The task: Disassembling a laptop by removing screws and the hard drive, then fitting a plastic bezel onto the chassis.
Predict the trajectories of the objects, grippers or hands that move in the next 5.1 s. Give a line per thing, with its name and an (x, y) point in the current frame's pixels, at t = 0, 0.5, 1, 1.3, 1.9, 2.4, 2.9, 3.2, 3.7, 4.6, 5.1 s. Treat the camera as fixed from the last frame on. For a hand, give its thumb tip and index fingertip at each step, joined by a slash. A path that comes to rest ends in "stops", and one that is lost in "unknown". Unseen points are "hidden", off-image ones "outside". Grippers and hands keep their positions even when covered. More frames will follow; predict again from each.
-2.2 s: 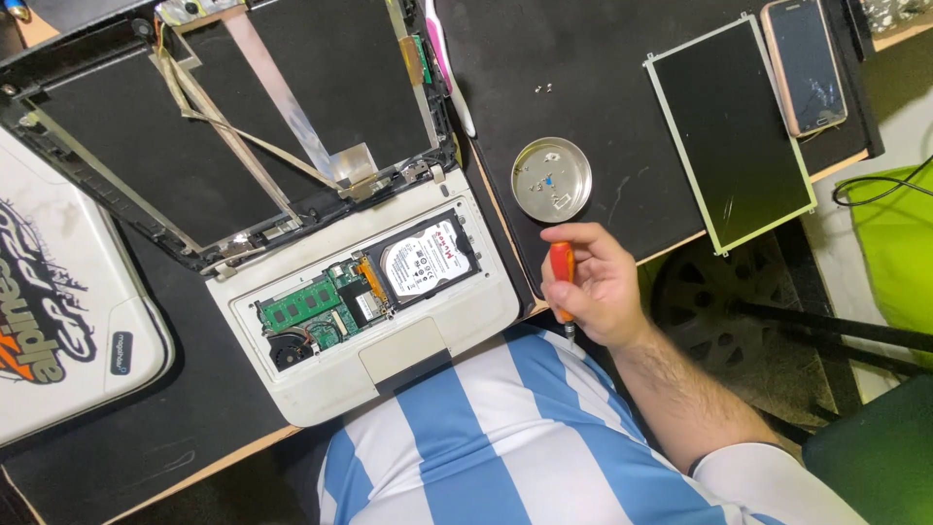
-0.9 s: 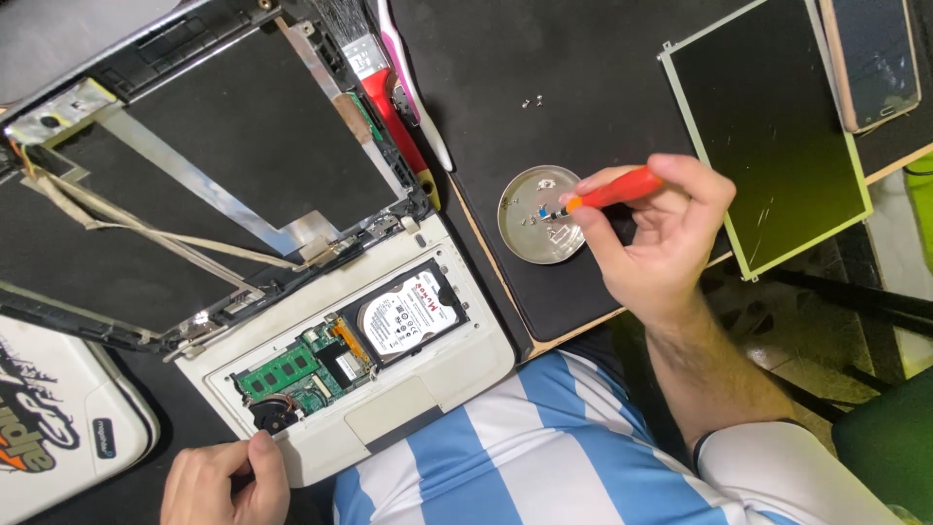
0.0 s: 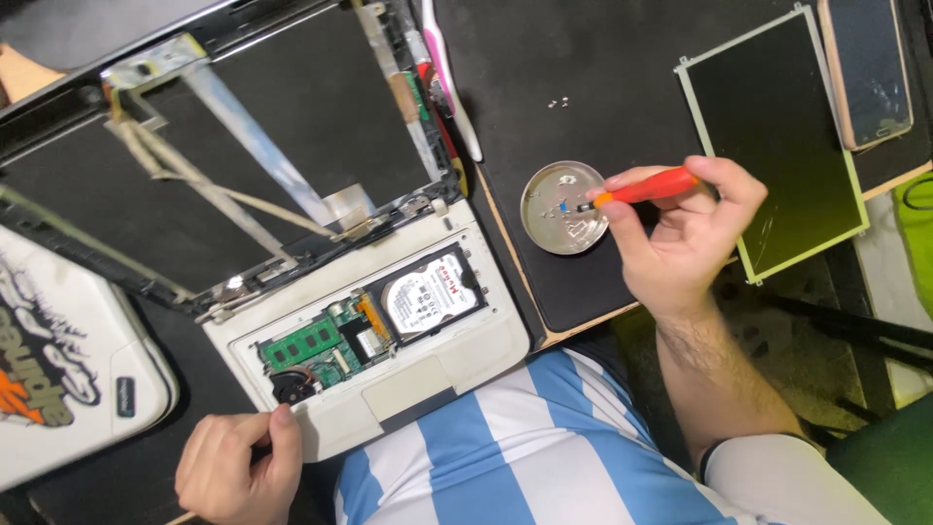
orange-red screwdriver: (636, 191) (435, 309) (383, 324) (379, 336) (361, 390) (371, 373) (410, 323) (410, 336) (395, 359) stops
left hand: (276, 403)/(277, 426) (336, 406)/(317, 408) (360, 372)/(349, 370) (357, 368)/(349, 374) (363, 364)/(358, 369) (373, 370)/(349, 357) (344, 389)/(328, 385) (357, 406)/(346, 391) (361, 405)/(351, 384) stops
right hand: (604, 198)/(689, 169) (423, 337)/(462, 271) (378, 347)/(403, 286) (377, 363)/(399, 307) (367, 388)/(351, 409) (378, 376)/(368, 378) (412, 335)/(423, 288) (415, 347)/(414, 312) (404, 359)/(388, 363) (404, 358)/(389, 358) (404, 359)/(393, 354)

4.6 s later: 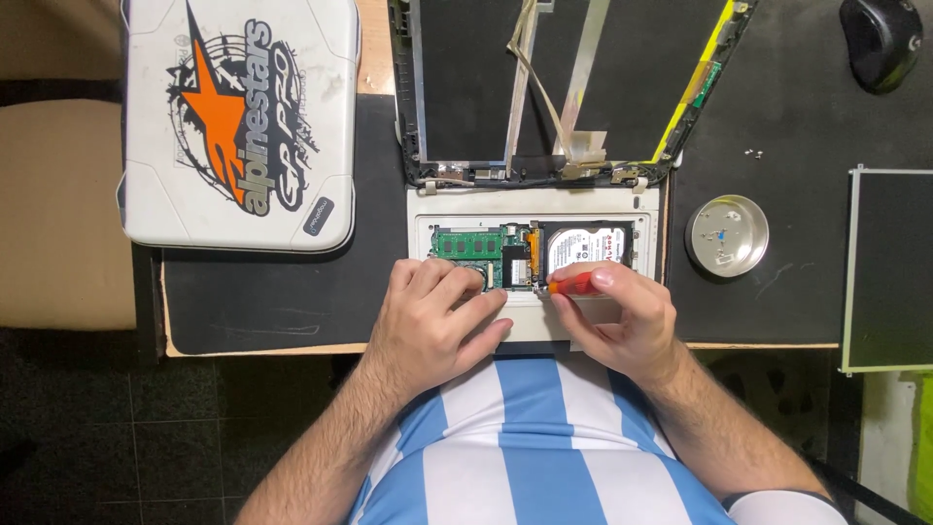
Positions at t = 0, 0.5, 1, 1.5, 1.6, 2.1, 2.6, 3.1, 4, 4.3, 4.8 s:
orange-red screwdriver: (571, 284) (573, 283) (566, 286) (552, 300) (551, 299) (553, 297) (560, 293) (561, 297) stops
right hand: (556, 297)/(594, 275) (556, 298)/(598, 274) (551, 299)/(579, 282) (545, 305)/(553, 306) (540, 305)/(550, 303) (541, 301)/(550, 302) (548, 298)/(568, 293) (547, 303)/(570, 302) (547, 302)/(566, 299) (550, 301)/(577, 296) (546, 306)/(568, 299)

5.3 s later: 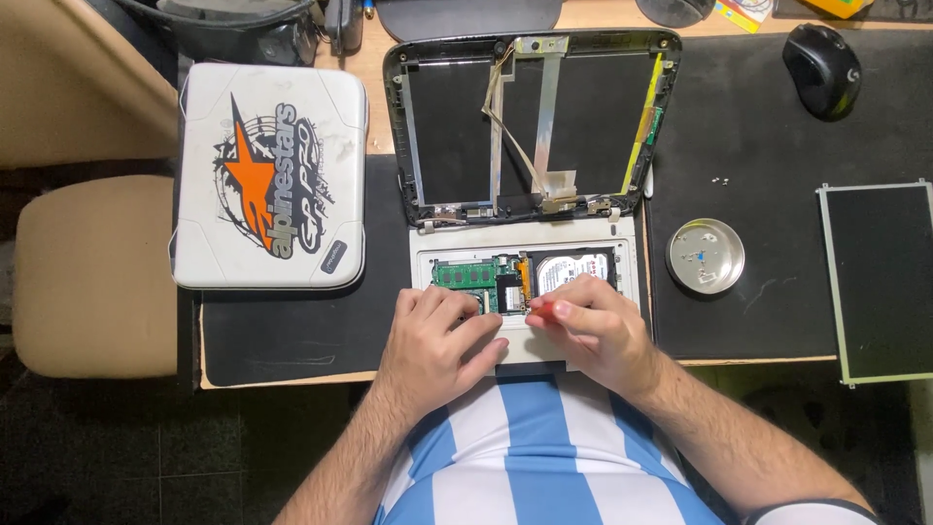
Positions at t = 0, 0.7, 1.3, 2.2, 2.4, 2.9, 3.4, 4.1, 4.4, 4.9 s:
orange-red screwdriver: (545, 309) (542, 314) (545, 312) (545, 305) (543, 307) (540, 308) (759, 174) (755, 194) stops
partly disassembled white laptop: (522, 220) (522, 220) (522, 220) (522, 220) (522, 220) (522, 220) (522, 220) (526, 230) (536, 246) (524, 260)
white plastic screen bezel: hidden hidden hidden hidden hidden hidden hidden (519, 37) (519, 37) (500, 94)
left hand: (504, 340)/(498, 324) (505, 341)/(497, 325) (504, 339)/(495, 324) (502, 338)/(494, 324) (502, 338)/(494, 324) (501, 336)/(495, 324) (464, 279)/(453, 298) (344, 166)/(378, 153) (381, 157)/(411, 214) (427, 150)/(401, 109)
right hand: (534, 320)/(545, 307) (531, 322)/(540, 316) (535, 323)/(550, 309) (532, 317)/(547, 300) (531, 317)/(540, 303) (534, 317)/(546, 306) (765, 188)/(768, 136) (662, 202)/(664, 168) (665, 184)/(638, 189) (545, 144)/(545, 114)

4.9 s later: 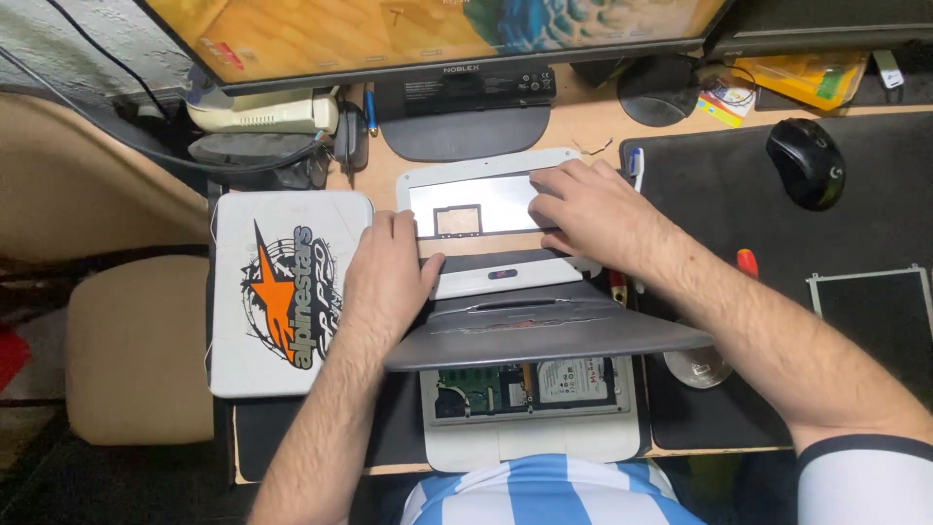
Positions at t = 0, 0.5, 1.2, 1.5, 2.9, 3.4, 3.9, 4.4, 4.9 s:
white plastic screen bezel: (496, 222) (507, 224) (510, 221) (508, 217) (297, 326) (297, 355) (281, 316) (289, 303) (289, 303)
black-edged metal cover plate with cutout: (478, 207) (478, 207) (475, 217) (479, 217) (264, 345) (262, 397) (137, 487) (286, 426) (570, 411)
left hand: (433, 256)/(408, 219) (427, 246)/(402, 190) (434, 241)/(407, 184) (422, 224)/(377, 176) (283, 410)/(244, 376) (249, 457)/(245, 424) outside/(153, 523) (322, 518)/(302, 498) (366, 472)/(384, 404)
right hand: (543, 240)/(542, 211) (530, 243)/(539, 225) (517, 244)/(510, 212) (518, 243)/(509, 211) (522, 497)/(510, 473) (345, 458)/(326, 433) (346, 418)/(331, 404) outside/(333, 480) (574, 466)/(560, 458)

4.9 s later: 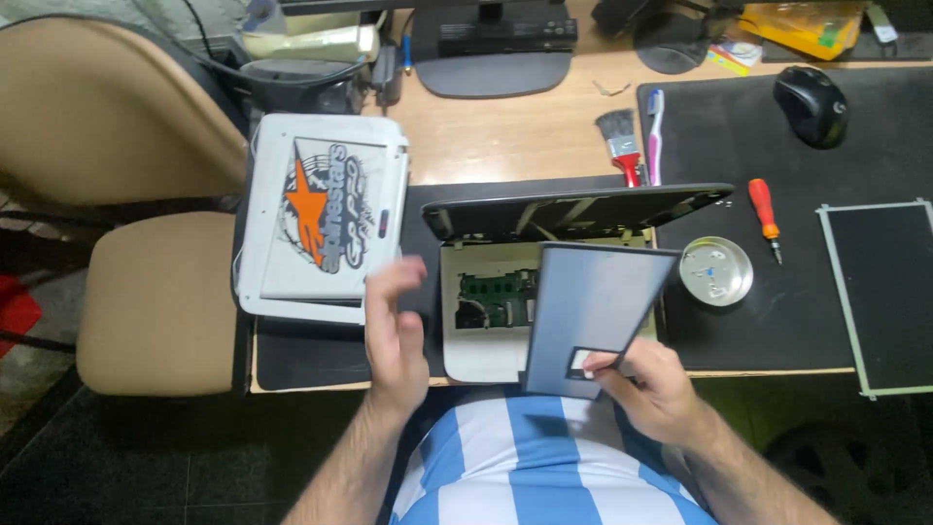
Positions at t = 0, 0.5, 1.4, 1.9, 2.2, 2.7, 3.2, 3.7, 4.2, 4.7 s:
black-edged metal cover plate with cutout: (595, 318) (629, 333) (663, 293) (636, 286) (594, 304) (575, 300) (547, 337) (552, 295) stops
left hand: (406, 321)/(420, 280) (423, 212)/(445, 209) (469, 278)/(476, 268) (541, 352)/(545, 343) (494, 331)/(497, 315) (477, 307)/(486, 286) (455, 329)/(445, 301) (467, 308)/(455, 270) (470, 305)/(454, 269) (475, 303)/(461, 267)
right hand: (598, 372)/(584, 368) (624, 364)/(607, 362) (632, 353)/(620, 346) (619, 347)/(624, 330) (690, 293)/(713, 263) (679, 307)/(685, 263) (636, 375)/(634, 336) (640, 323)/(636, 304) (636, 329)/(631, 302) (629, 349)/(620, 311)

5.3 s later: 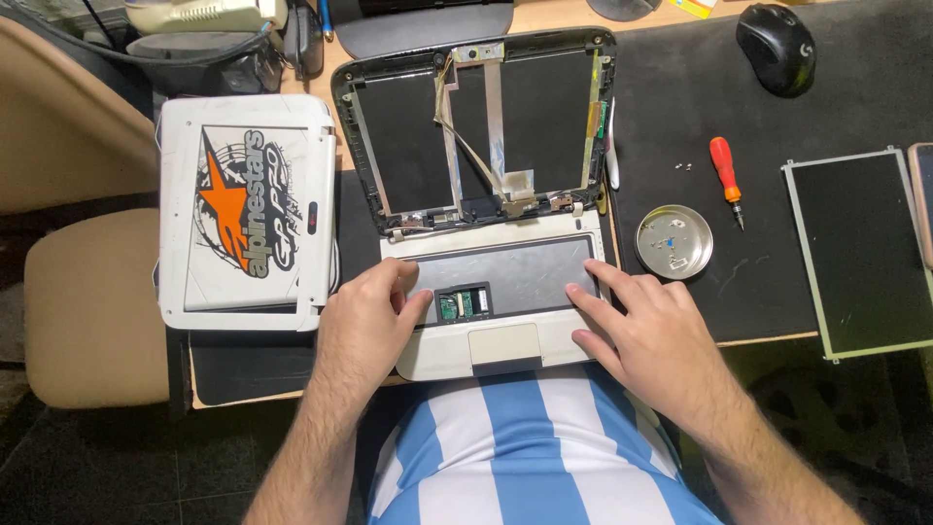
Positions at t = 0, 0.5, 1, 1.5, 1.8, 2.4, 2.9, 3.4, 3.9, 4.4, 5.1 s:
left hand: (422, 297)/(411, 265) (420, 309)/(434, 281) (433, 313)/(430, 276) (449, 314)/(449, 275) (415, 304)/(424, 279) (401, 291)/(397, 282) (399, 287)/(393, 285) (397, 288)/(395, 273) (403, 288)/(399, 277) (493, 300)/(486, 278) (562, 304)/(575, 278)
right hand: (580, 334)/(571, 291) (579, 337)/(573, 294) (577, 333)/(574, 294) (574, 339)/(571, 295) (572, 344)/(572, 297) (567, 346)/(573, 290) (566, 346)/(572, 292) (567, 346)/(572, 292) (568, 346)/(573, 292) (567, 348)/(573, 291) (732, 201)/(749, 176)

